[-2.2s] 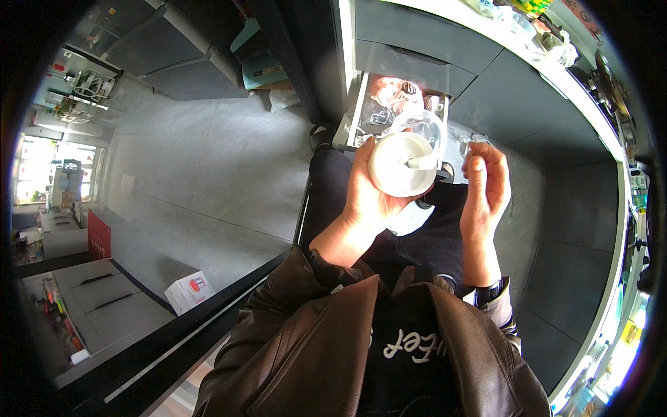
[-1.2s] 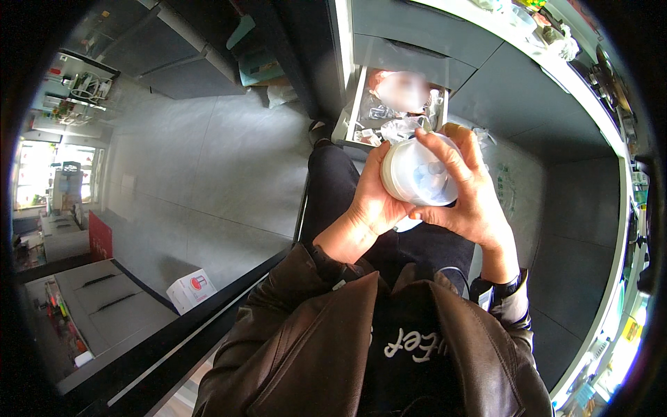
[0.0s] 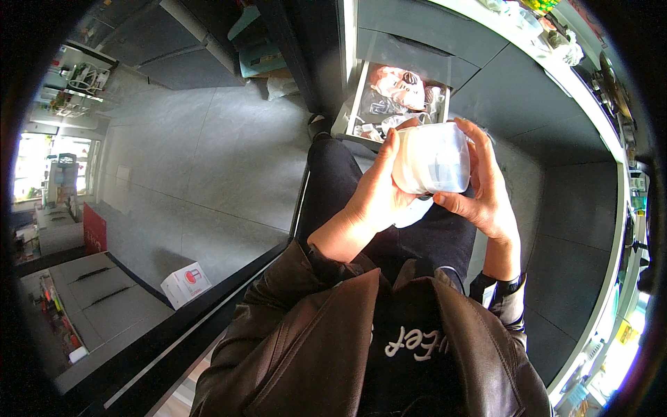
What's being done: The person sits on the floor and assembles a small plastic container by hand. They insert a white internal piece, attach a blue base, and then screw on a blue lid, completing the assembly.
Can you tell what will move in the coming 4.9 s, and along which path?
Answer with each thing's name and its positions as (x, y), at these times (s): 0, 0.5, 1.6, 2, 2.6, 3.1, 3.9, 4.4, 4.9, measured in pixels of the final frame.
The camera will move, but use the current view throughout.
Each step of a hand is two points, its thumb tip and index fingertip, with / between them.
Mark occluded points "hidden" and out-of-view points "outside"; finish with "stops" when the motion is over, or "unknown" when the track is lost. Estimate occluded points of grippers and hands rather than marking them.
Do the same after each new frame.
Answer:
white round chopper top: (410, 161) (408, 166) (411, 163) (405, 159) (396, 157) (396, 167) (390, 163) stops
clear plastic chopper cup: (444, 158) (441, 167) (444, 169) (435, 166) (425, 163) (420, 172) (420, 165) stops
left hand: (385, 128)/(420, 122) (390, 130)/(426, 132) (413, 147)/(417, 122) (407, 143)/(411, 121) (394, 138)/(402, 118) (393, 137)/(414, 137) (375, 132)/(407, 130) stops
right hand: (432, 204)/(457, 122) (437, 208)/(446, 136) (456, 196)/(455, 136) (441, 206)/(452, 131) (419, 197)/(441, 128) (423, 209)/(418, 147) (420, 212)/(432, 128) (422, 204)/(420, 132) (415, 203)/(429, 125)

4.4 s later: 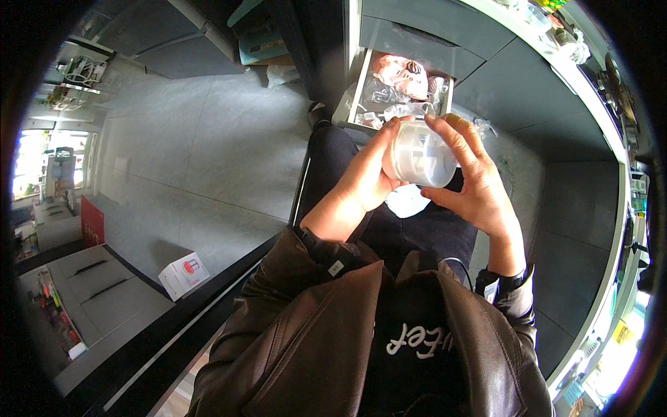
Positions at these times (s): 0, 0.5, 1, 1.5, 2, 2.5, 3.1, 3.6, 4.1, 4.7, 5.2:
white round chopper top: (399, 151) (399, 150) (399, 148) (393, 149) (397, 156) (403, 157) (395, 160) (393, 154) (401, 159) (401, 166) (402, 166)
left hand: (385, 119)/(411, 117) (383, 119)/(413, 113) (388, 121)/(413, 113) (379, 121)/(408, 115) (388, 124)/(411, 126) (394, 125)/(419, 126) (386, 123)/(421, 135) (379, 120)/(417, 127) (389, 125)/(421, 136) (392, 130)/(433, 149) (394, 132)/(433, 156)
right hand: (430, 194)/(430, 119) (423, 192)/(439, 113) (415, 190)/(442, 116) (426, 200)/(433, 121) (437, 197)/(428, 125) (428, 186)/(446, 128) (430, 205)/(424, 130) (417, 190)/(430, 112) (444, 190)/(448, 124) (442, 198)/(446, 125) (434, 177)/(442, 125)

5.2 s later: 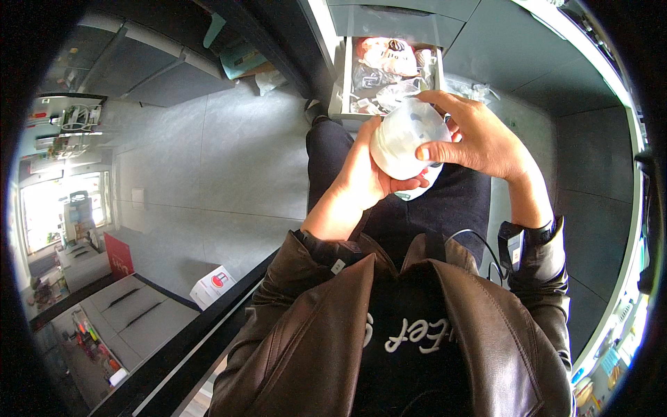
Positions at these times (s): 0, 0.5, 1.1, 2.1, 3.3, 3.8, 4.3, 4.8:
white round chopper top: (390, 148) (394, 143) (401, 139) (395, 146) (396, 149) (390, 137) (387, 141) (385, 128)
clear plastic chopper cup: (417, 134) (418, 124) (437, 124) (421, 135) (442, 141) (444, 128) (459, 126) (476, 101)
white shaft with chopper blades: hidden hidden hidden hidden hidden (423, 134) (409, 140) (393, 126)
left hand: (373, 115)/(421, 131) (368, 110)/(413, 118) (391, 116)/(403, 106) (370, 113)/(405, 123) (393, 144)/(404, 116) (385, 151)/(392, 101) (357, 150)/(391, 97) (350, 130)/(381, 90)
right hand: (419, 153)/(419, 97) (416, 134)/(422, 94) (452, 107)/(430, 92) (432, 162)/(414, 101) (435, 166)/(431, 109) (460, 143)/(444, 94) (492, 125)/(449, 85) (504, 109)/(465, 69)

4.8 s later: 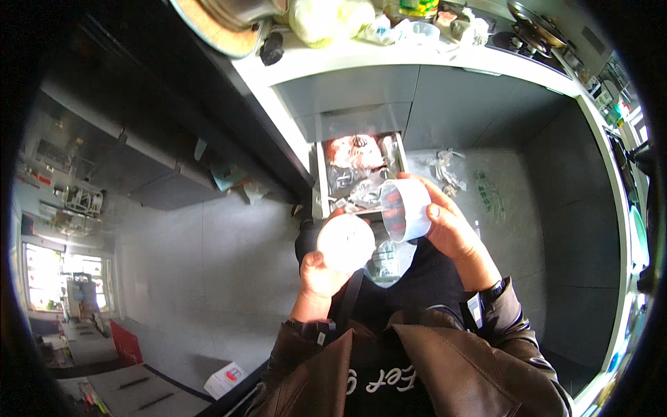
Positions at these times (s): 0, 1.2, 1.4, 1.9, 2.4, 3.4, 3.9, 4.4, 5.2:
white round chopper top: (346, 243) (349, 190) (350, 191) (354, 191) (363, 177) (349, 177) (343, 188) stops
clear plastic chopper cup: (405, 208) (458, 41) (451, 32) (445, 35) stops
white shaft with chopper blades: (352, 240) (355, 191) (357, 193) (361, 189) (373, 165) (358, 160) (370, 53) (360, 44) (355, 45)
left hand: (318, 253)/(340, 208) (326, 192)/(347, 169) (327, 193)/(349, 171) (330, 192)/(351, 169) (343, 178)/(358, 156) (329, 176)/(347, 158) (321, 188)/(339, 172) stops
right hand: (428, 207)/(399, 175) (450, 48)/(458, 28) (448, 41)/(457, 25) (448, 57)/(457, 40) (384, 159)/(373, 147) (373, 160)/(359, 149) (381, 54)/(382, 48) (371, 46)/(370, 36) (420, 48)/(433, 43)

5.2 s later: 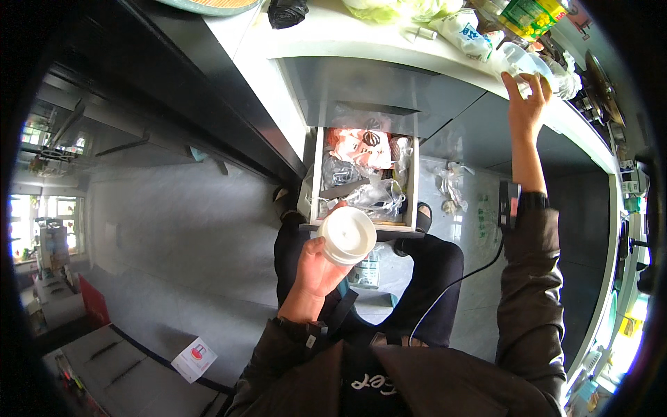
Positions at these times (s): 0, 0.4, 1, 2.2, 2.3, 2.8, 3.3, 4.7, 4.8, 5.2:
white round chopper top: (347, 236) (338, 233) (368, 307) (375, 321) (373, 325) (387, 329) (397, 345) (375, 334) stops
clear chopper cup with blade inside: (517, 66) (424, 236) (443, 316) (418, 344) (414, 349) (428, 344) (437, 345) (418, 359) stops
left hand: (320, 240)/(345, 204) (299, 243)/(346, 205) (336, 322)/(369, 260) (362, 299)/(395, 301) (364, 299)/(397, 307) (385, 329)/(399, 292) (410, 376)/(405, 305) (372, 317)/(398, 302) (371, 315)/(398, 298) (374, 311)/(396, 298)
right hand: (502, 73)/(517, 74) (423, 267)/(437, 258) (429, 358)/(464, 268) (416, 343)/(400, 351) (417, 345)/(396, 359) (414, 356)/(423, 334) (414, 371)/(437, 312) (418, 362)/(406, 363) (414, 365)/(410, 357) (413, 362)/(398, 368)

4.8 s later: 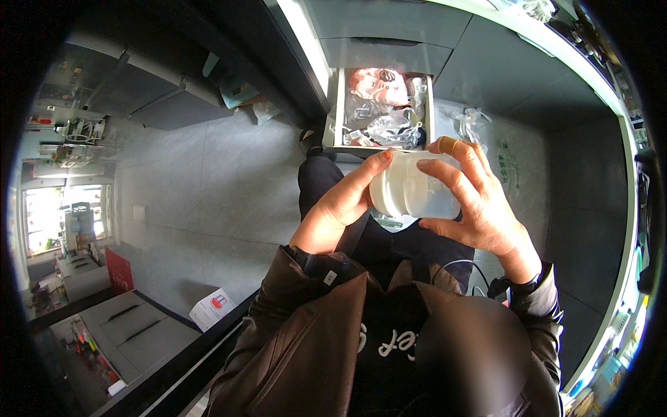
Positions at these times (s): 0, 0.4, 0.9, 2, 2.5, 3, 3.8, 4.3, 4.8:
white round chopper top: (388, 183) (388, 189) (396, 180) (391, 194) (397, 177) (399, 174) (400, 169) (412, 172) (414, 176)
clear chopper cup with blade inside: (434, 186) (430, 191) (437, 174) (433, 195) (439, 176) (439, 171) (439, 168) (444, 173) (445, 177)
left hand: (381, 149)/(410, 155) (383, 148)/(408, 157) (389, 150)/(410, 150) (387, 149)/(421, 177) (374, 146)/(419, 163) (392, 148)/(418, 163) (409, 158)/(403, 156) (433, 199)/(405, 144) (435, 209)/(410, 143)
right hand: (433, 219)/(421, 165) (431, 214)/(410, 182) (432, 202)/(445, 127) (416, 237)/(418, 174) (421, 215)/(442, 135) (421, 207)/(444, 129) (451, 157)/(443, 135) (462, 153)/(439, 144) (461, 156)/(440, 148)

